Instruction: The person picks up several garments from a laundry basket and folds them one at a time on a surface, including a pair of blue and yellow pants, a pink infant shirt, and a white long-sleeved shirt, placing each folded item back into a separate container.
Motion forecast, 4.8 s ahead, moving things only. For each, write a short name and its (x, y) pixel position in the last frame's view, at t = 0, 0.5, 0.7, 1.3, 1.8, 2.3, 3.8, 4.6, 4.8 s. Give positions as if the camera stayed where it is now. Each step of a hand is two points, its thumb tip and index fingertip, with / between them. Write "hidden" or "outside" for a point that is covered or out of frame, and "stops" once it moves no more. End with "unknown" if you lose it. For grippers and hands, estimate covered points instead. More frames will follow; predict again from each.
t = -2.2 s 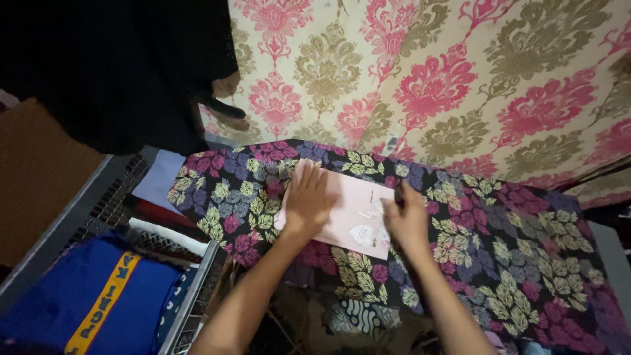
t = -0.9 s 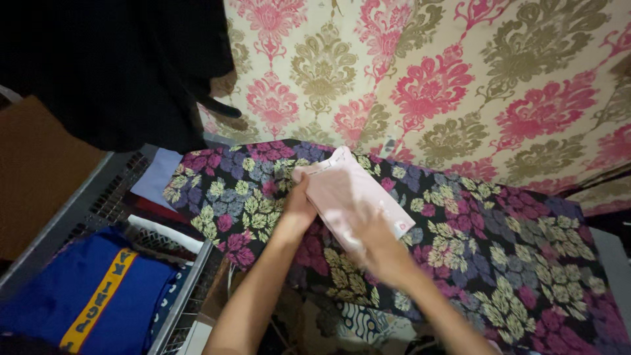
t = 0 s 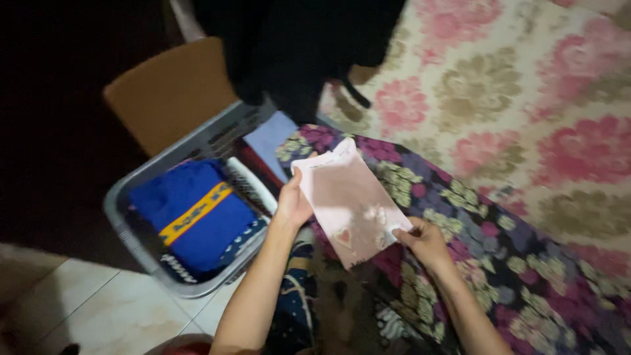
pink infant shirt: (351, 204) (209, 200) (204, 192) (174, 82) (229, 103) (246, 117) (407, 186) stops
left hand: (295, 167)/(317, 155) (180, 180)/(200, 172) (178, 169)/(198, 160) (147, 84)/(165, 63) (219, 120)/(234, 113) (253, 135)/(246, 128) (411, 188)/(414, 181) outside outside
right hand: (395, 232)/(396, 228) (273, 213)/(264, 203) (246, 190)/(240, 187) (256, 118)/(249, 122) (302, 125)/(301, 119) (323, 136)/(325, 129) (499, 239)/(506, 226) outside outside

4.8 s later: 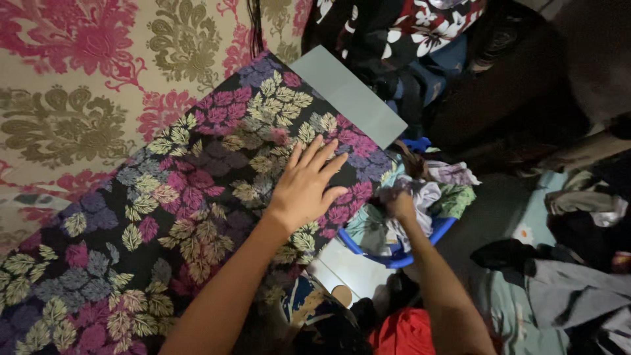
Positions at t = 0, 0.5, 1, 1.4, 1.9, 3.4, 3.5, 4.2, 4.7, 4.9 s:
white-lilac long-sleeved dress: (422, 200) (419, 197) (430, 201) (467, 198) (438, 175) (217, 185) (205, 197) outside outside outside
left hand: (345, 189)/(343, 155) (339, 193)/(340, 159) (336, 190)/(334, 161) (405, 203)/(412, 155) (423, 105)/(412, 111) (107, 290)/(102, 273) (107, 296)/(92, 278) outside unknown
right hand: (384, 192)/(385, 186) (401, 199)/(412, 191) (466, 174)/(459, 176) (543, 138)/(534, 147) (466, 148)/(465, 124) (170, 270)/(189, 260) (164, 279)/(178, 270) (219, 328)/(173, 309) outside outside

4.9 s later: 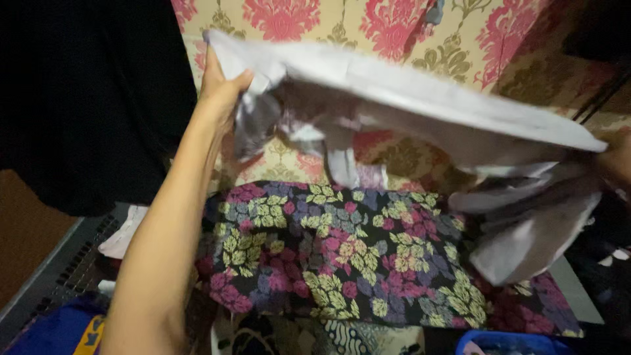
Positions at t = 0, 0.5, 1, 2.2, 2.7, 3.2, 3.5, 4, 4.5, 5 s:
white-lilac long-sleeved dress: (434, 118) (407, 169) (398, 204) (395, 230) (412, 236) (417, 235) (413, 236) (411, 232) (414, 232) (418, 233)
left hand: (246, 66)/(212, 31) (185, 71)/(188, 49) (217, 241)/(222, 222) (270, 252)/(275, 242) (346, 214)/(340, 206) (341, 203)/(340, 202) (345, 209)/(341, 204) (319, 193)/(324, 188) (251, 189)/(257, 183) (253, 193)/(253, 193)
right hand: (608, 138)/(610, 120) (575, 136)/(578, 117) (536, 245)/(526, 228) (384, 228)/(377, 222) (362, 201)/(357, 197) (347, 208)/(346, 199) (345, 213)/(346, 207) (344, 208)/(350, 206) (369, 194)/(374, 194) (378, 202)/(376, 195)

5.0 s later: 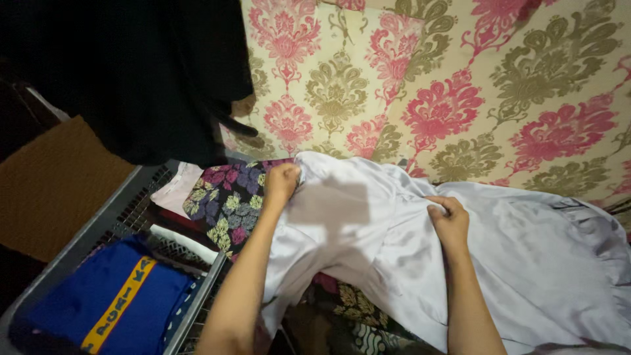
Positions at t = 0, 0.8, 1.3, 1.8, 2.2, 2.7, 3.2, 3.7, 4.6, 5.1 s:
white-lilac long-sleeved dress: (473, 254) (480, 252) (463, 255) (458, 251) stops
left hand: (295, 170)/(296, 169) (306, 177)/(295, 168) (314, 204)/(311, 193) (315, 203)/(316, 194) (321, 207)/(316, 192) (327, 198)/(316, 193) (317, 194)/(316, 193) (316, 187)/(304, 171) (304, 186)/(301, 181) (317, 182)/(315, 178)
right hand: (431, 208)/(431, 199) (440, 205)/(440, 199) (380, 206)/(374, 198) (326, 194)/(328, 196) (335, 196)/(334, 198) (331, 197)/(327, 198) (337, 196)/(338, 199) (344, 191)/(340, 191) (366, 185)/(362, 188) (349, 190)/(346, 191)

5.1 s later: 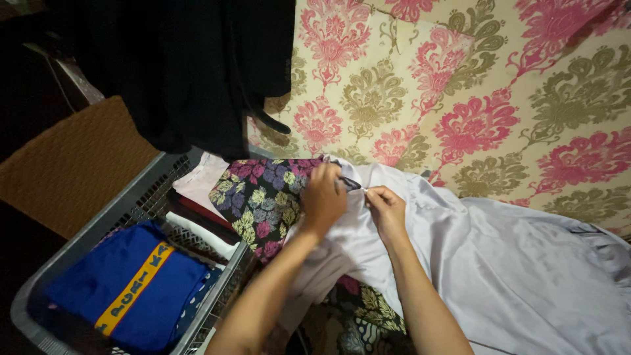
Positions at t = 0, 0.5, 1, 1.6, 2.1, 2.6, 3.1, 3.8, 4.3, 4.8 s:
white-lilac long-sleeved dress: (479, 264) (479, 266) (476, 266) (471, 264) (451, 260) (454, 272) (453, 260) (472, 228) (493, 210) (449, 261)
left hand: (341, 181)/(339, 178) (350, 187)/(352, 188) (321, 176)/(321, 182) (318, 205)/(317, 198) (276, 205)/(254, 179) (295, 199)/(294, 181) (290, 181)/(297, 173) (288, 120)/(289, 93) (261, 199)/(272, 191) (258, 278)/(257, 256)
right hand: (369, 193)/(367, 194) (358, 196)/(359, 192) (368, 194)/(368, 194) (392, 200)/(397, 185) (463, 292)/(455, 280) outside outside outside (628, 342)/outside (595, 328)/outside

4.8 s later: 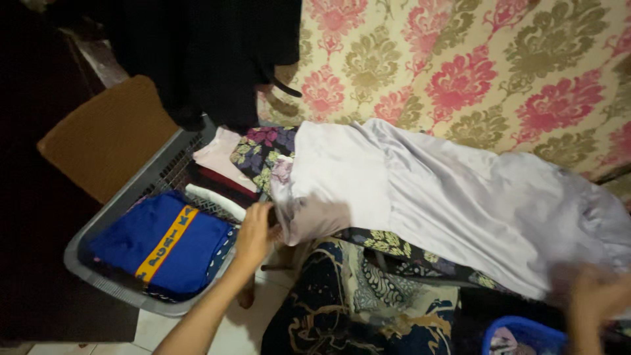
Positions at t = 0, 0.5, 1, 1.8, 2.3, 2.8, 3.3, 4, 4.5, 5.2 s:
white-lilac long-sleeved dress: (449, 197) (446, 201) (447, 191) (477, 207) (445, 182) (444, 190) (442, 193) (454, 146) (470, 164) (435, 204)
left hand: (275, 228)/(273, 209) (305, 249)/(305, 232) (305, 219)/(300, 190) (314, 128)/(313, 131) (244, 68)/(250, 63) (289, 118)/(289, 129) (276, 117)/(280, 103) (278, 57)/(284, 47) (259, 143)/(264, 137) (261, 194)/(261, 190)
right hand: (580, 245)/(616, 234) (335, 265)/(350, 215) (355, 212)/(347, 201) (477, 273)/(482, 253) outside outside/(580, 231) (593, 272)/(601, 258) outside outside outside

